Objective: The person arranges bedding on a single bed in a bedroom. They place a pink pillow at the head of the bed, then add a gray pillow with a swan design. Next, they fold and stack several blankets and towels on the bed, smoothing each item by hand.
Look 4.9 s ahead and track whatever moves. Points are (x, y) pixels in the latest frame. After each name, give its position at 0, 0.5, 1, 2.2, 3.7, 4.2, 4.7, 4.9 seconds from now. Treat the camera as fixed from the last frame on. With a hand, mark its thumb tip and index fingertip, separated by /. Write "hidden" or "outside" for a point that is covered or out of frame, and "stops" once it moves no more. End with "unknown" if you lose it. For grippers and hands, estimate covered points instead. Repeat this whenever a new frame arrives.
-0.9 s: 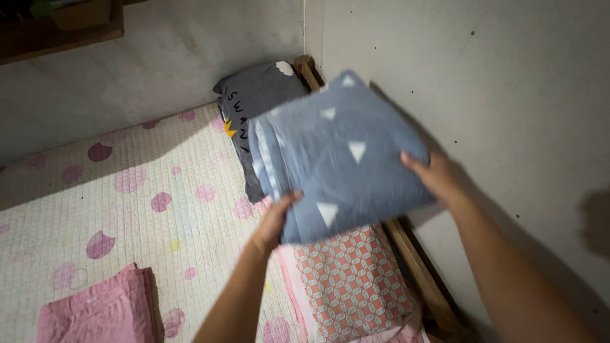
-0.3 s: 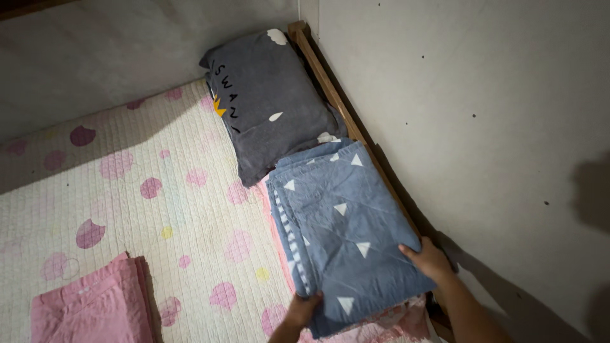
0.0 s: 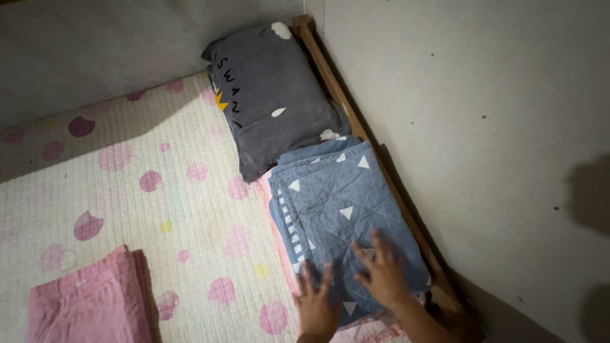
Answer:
pink quilted cloth with animal embroidery: (89, 305) (89, 305) (89, 305) (112, 324) outside outside outside outside
left hand: (337, 308)/(322, 268) (318, 304)/(311, 269) (239, 315)/(213, 283) outside outside outside outside outside
right hand: (354, 274)/(354, 240) (341, 281)/(338, 248) (263, 308)/(252, 277) (168, 313)/(186, 288) outside outside (27, 293)/(61, 276) (25, 294)/(53, 281)

